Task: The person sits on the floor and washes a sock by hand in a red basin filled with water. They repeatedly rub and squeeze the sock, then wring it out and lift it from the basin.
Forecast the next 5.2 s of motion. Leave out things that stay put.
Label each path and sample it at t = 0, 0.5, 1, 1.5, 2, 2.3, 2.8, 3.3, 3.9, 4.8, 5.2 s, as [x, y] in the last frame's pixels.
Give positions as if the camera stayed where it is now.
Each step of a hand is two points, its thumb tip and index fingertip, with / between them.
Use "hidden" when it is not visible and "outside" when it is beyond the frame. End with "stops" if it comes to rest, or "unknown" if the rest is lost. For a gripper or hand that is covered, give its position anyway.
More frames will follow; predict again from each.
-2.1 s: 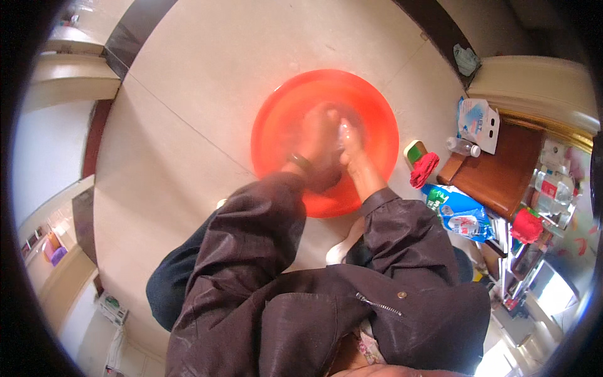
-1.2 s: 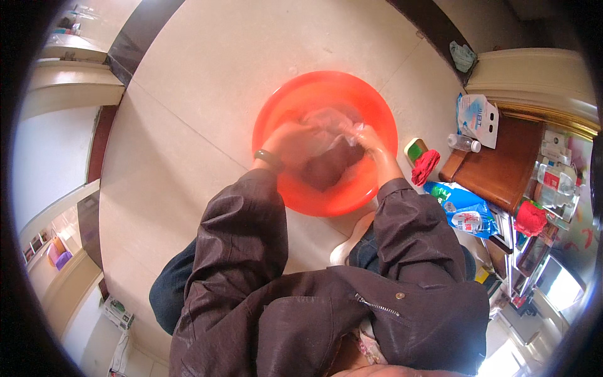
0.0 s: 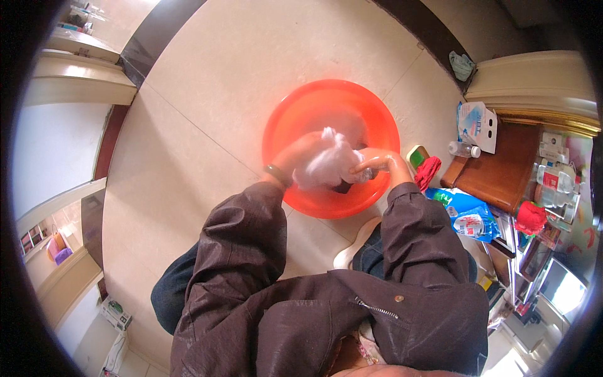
white sock: [330, 162] [342, 124] [354, 134] [345, 133] [346, 129] [341, 127] [347, 129] [350, 136] [343, 133] [349, 129] [343, 139]
left hand: [331, 141]/[339, 142] [328, 122]/[328, 117] [364, 143]/[353, 120] [354, 129]/[343, 123] [340, 123]/[337, 114] [327, 124]/[323, 111] [349, 120]/[346, 120] [340, 115]/[337, 111] [354, 126]/[344, 125] [340, 112]/[343, 122] [332, 153]/[331, 153]
right hand: [352, 169]/[345, 161] [346, 128]/[352, 117] [337, 136]/[343, 123] [348, 125]/[340, 125] [355, 119]/[349, 118] [349, 129]/[355, 125] [348, 124]/[343, 122] [353, 128]/[343, 131] [353, 124]/[344, 122] [367, 116]/[351, 114] [367, 122]/[358, 121]

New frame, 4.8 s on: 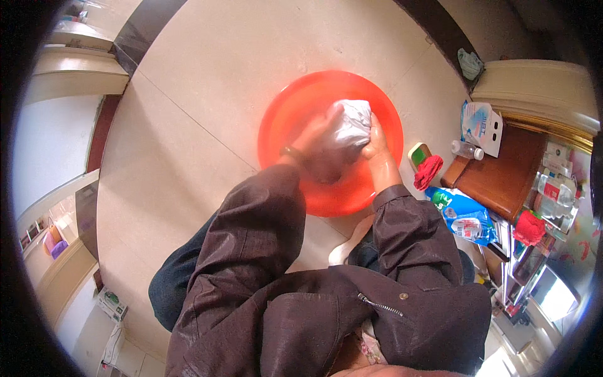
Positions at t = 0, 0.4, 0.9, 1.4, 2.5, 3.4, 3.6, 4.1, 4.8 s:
white sock: [351, 123] [344, 132] [341, 110] [342, 118] [337, 122] [336, 128] [339, 129] [345, 124] [349, 133]
left hand: [342, 106]/[345, 116] [332, 148]/[331, 148] [336, 115]/[327, 89] [319, 126]/[316, 113] [316, 111]/[304, 105] [328, 110]/[322, 110] [326, 111]/[315, 106] [330, 129]/[328, 118] [378, 135]/[373, 128]
right hand: [370, 110]/[353, 107] [369, 116]/[360, 114] [363, 110]/[359, 107] [345, 114]/[354, 108] [353, 116]/[351, 116] [342, 122]/[335, 119] [355, 120]/[354, 118] [347, 122]/[356, 116] [360, 116]/[348, 113]

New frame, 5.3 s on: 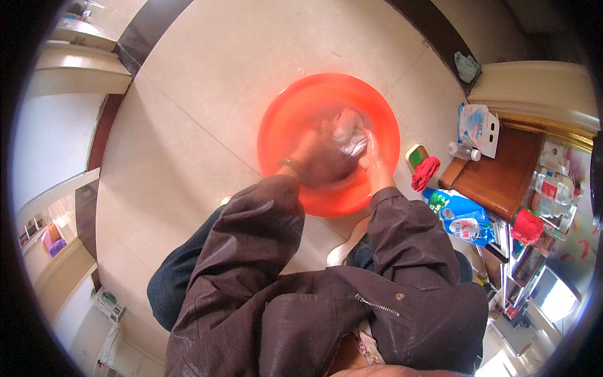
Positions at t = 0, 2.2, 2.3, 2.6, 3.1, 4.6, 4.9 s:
white sock: [349, 132] [341, 126] [340, 124] [346, 127] [347, 128] [341, 125] [342, 132]
left hand: [332, 129]/[331, 128] [344, 127]/[339, 120] [344, 128]/[337, 122] [340, 117]/[336, 111] [369, 154]/[355, 152] [351, 128]/[343, 116] [332, 122]/[322, 117]
right hand: [366, 127]/[354, 127] [351, 130]/[338, 129] [351, 128]/[337, 127] [361, 127]/[346, 126] [350, 136]/[343, 133] [347, 129]/[337, 128] [348, 126]/[341, 119]

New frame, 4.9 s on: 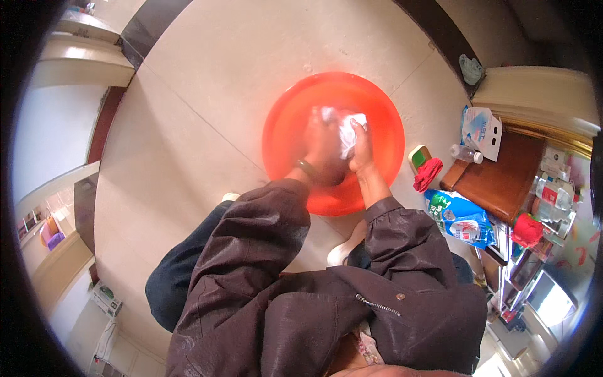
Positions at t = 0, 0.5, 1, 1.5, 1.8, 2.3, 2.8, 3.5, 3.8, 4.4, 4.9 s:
white sock: [347, 130] [359, 129] [351, 135] [345, 118] [346, 121] [348, 120] [346, 124] [341, 124] [342, 125] [352, 136] [340, 121]
left hand: [338, 120]/[327, 114] [375, 140]/[373, 136] [381, 148]/[371, 146] [339, 131]/[332, 109] [334, 147]/[331, 140] [345, 111]/[341, 104] [334, 139]/[329, 123] [317, 142]/[307, 138] [347, 138]/[341, 122] [373, 142]/[368, 131] [335, 130]/[326, 122]
right hand: [353, 125]/[346, 118] [370, 119]/[356, 115] [357, 122]/[344, 120] [344, 129]/[355, 108] [335, 135]/[347, 118] [358, 111]/[350, 111] [333, 143]/[339, 136] [372, 113]/[368, 119] [366, 121]/[352, 116] [357, 123]/[339, 120] [360, 128]/[358, 130]

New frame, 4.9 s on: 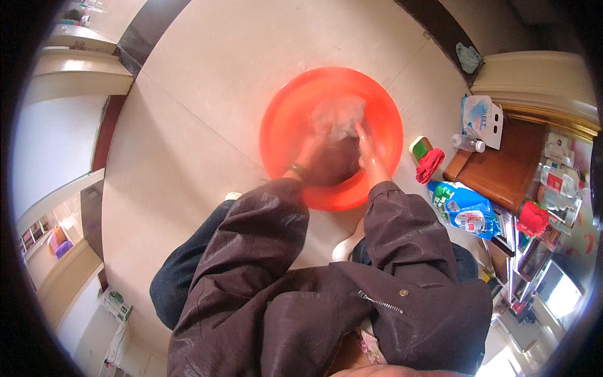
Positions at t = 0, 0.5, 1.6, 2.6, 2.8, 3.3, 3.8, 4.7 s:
white sock: [338, 116] [341, 113] [349, 122] [347, 125] [345, 122] [353, 128] [341, 126] [363, 122]
left hand: [332, 125]/[324, 118] [352, 124]/[342, 112] [349, 131]/[343, 125] [338, 141]/[342, 137] [314, 122]/[314, 122] [371, 146]/[362, 143] [323, 115]/[323, 118] [350, 158]/[353, 160]
right hand: [358, 122]/[357, 124] [345, 126]/[343, 125] [356, 130]/[354, 131] [348, 131]/[344, 125] [363, 125]/[365, 123] [353, 126]/[340, 125] [346, 124]/[342, 121] [373, 124]/[361, 112]

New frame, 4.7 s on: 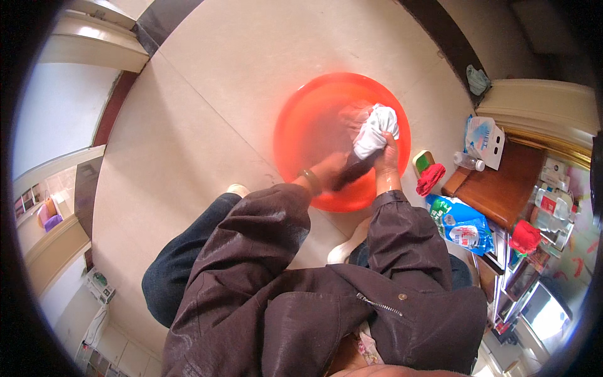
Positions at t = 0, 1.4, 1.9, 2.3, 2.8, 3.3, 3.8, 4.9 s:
white sock: [373, 130] [355, 127] [351, 125] [363, 123] [358, 123] [351, 126] [368, 134] [349, 123]
left hand: [357, 163]/[359, 165] [373, 144]/[363, 136] [333, 134]/[328, 134] [373, 141]/[365, 137] [362, 122]/[352, 125] [332, 130]/[330, 132] [379, 148]/[377, 132] [343, 133]/[340, 119]
right hand: [383, 132]/[373, 120] [364, 129]/[350, 124] [351, 125]/[351, 123] [363, 116]/[354, 111] [351, 124]/[343, 122] [367, 128]/[364, 125] [368, 119]/[361, 117] [370, 121]/[352, 122]

